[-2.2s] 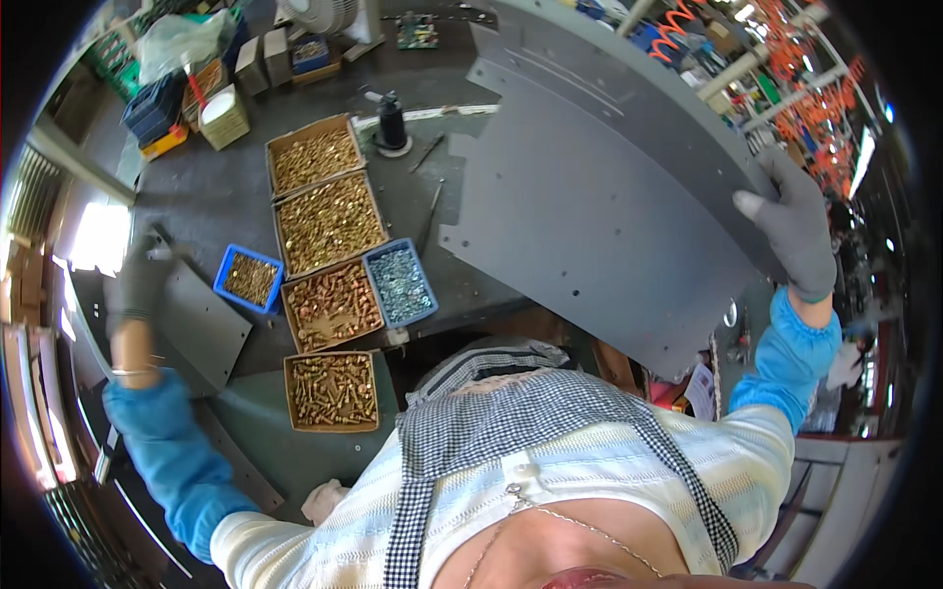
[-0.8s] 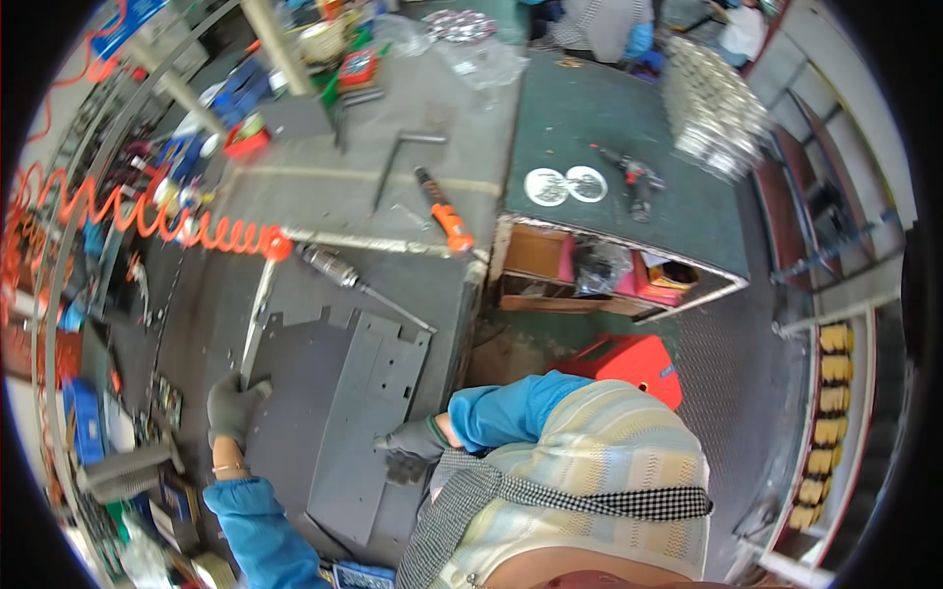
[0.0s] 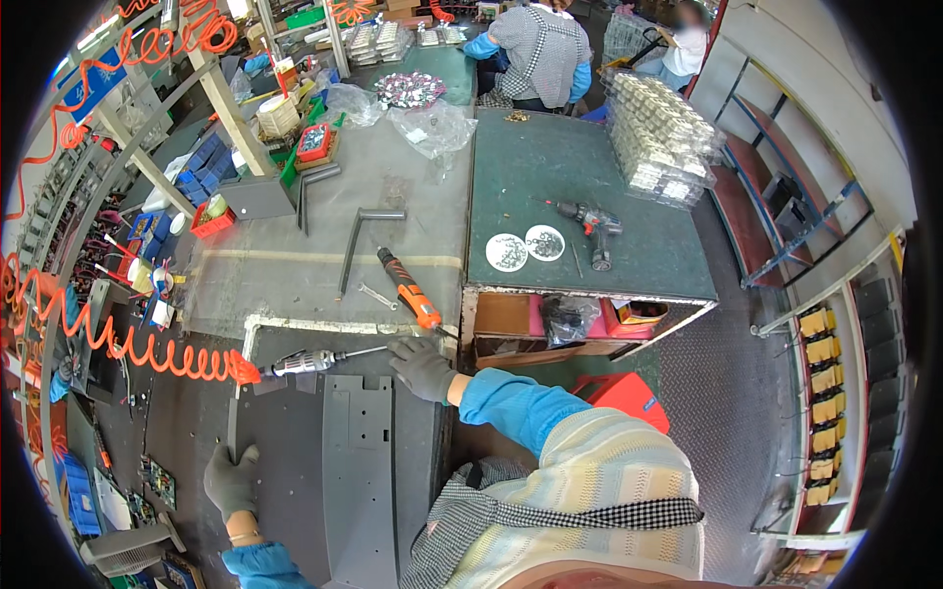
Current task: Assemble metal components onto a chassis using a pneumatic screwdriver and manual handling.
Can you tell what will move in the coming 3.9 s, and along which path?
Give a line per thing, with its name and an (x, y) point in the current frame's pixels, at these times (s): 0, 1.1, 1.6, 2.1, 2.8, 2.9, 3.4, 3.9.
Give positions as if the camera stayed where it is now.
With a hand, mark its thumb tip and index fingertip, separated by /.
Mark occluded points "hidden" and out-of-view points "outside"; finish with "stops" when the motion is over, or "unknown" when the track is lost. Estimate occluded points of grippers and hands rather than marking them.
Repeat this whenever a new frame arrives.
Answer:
left hand: (253, 452)/(233, 459) (238, 572)/(241, 560) (315, 538)/(328, 538) (337, 527)/(341, 522) (337, 524)/(342, 518) (334, 523)/(340, 517) (342, 518)/(347, 513) (346, 515)/(349, 509)
right hand: (398, 376)/(393, 361) (433, 428)/(431, 420) (431, 427)/(426, 418) unknown

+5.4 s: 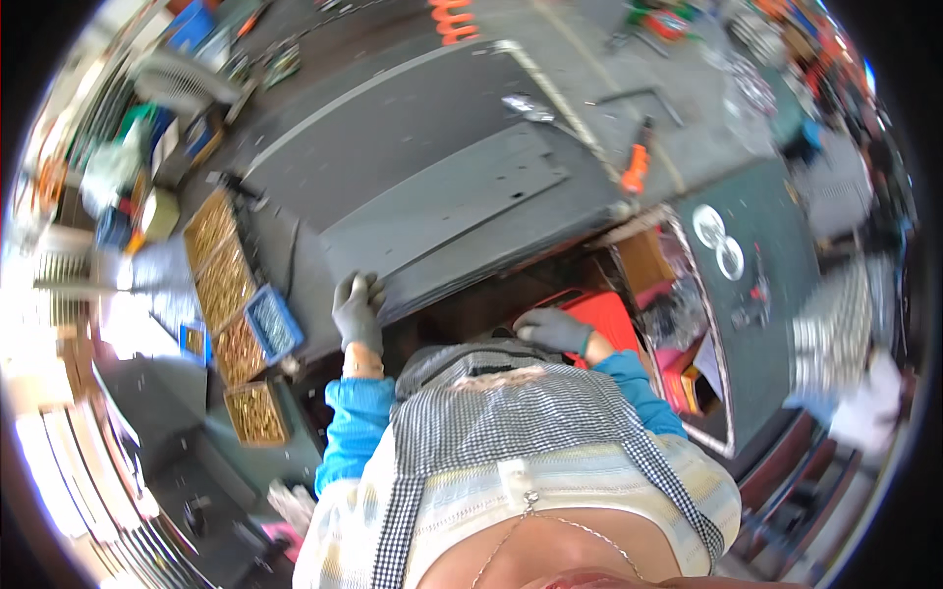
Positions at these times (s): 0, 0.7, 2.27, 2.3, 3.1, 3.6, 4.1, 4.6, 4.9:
dark gray metal chassis panel assembly: (405, 184) (405, 184) (375, 187) (375, 186) (361, 175) (336, 160) (336, 160) (336, 160) (371, 170)
black cylinder leg with silver cap: (240, 190) (240, 190) (240, 190) (240, 190) (201, 204) (287, 260) (323, 226) (333, 256) (330, 255)
left hand: (360, 278)/(359, 272) (301, 262)/(314, 252) (238, 328)/(217, 331) (231, 297)/(206, 299) (175, 223)/(181, 223) (267, 270)/(297, 242) (309, 315)/(330, 297) (301, 241)/(354, 223) (287, 246)/(345, 225)
right hand: (523, 335)/(517, 330) (366, 108)/(357, 95) (358, 117)/(357, 85) (357, 117)/(357, 85) (353, 124)/(346, 91) (297, 274)/(225, 232) (334, 190)/(321, 152) (338, 134)/(329, 103) (370, 104)/(376, 76)

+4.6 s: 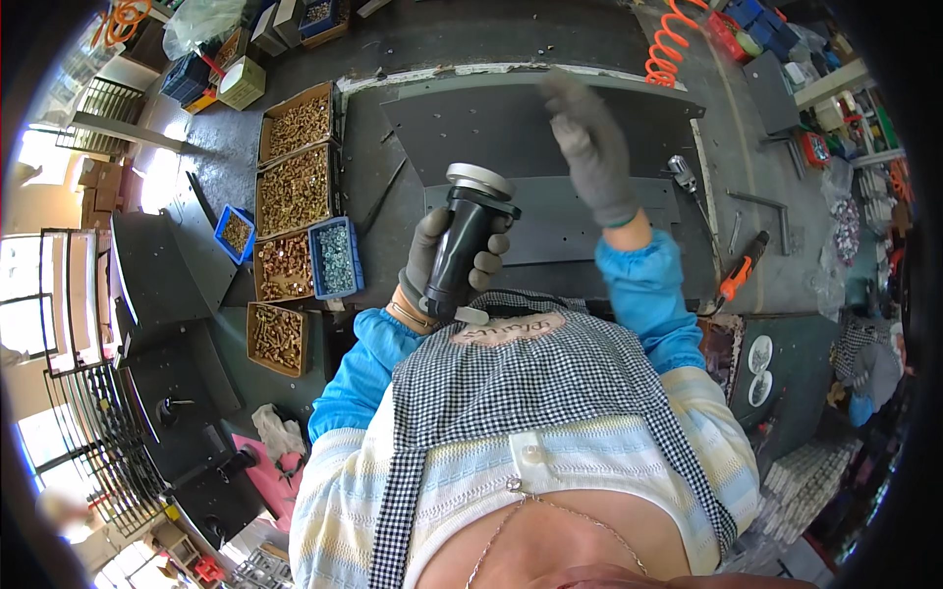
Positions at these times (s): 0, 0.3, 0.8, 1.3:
left hand: (437, 210)/(506, 223) (412, 200)/(487, 211) (405, 214)/(467, 197) (437, 201)/(475, 197)
right hand: (556, 131)/(549, 79) (571, 95)/(591, 70) stops

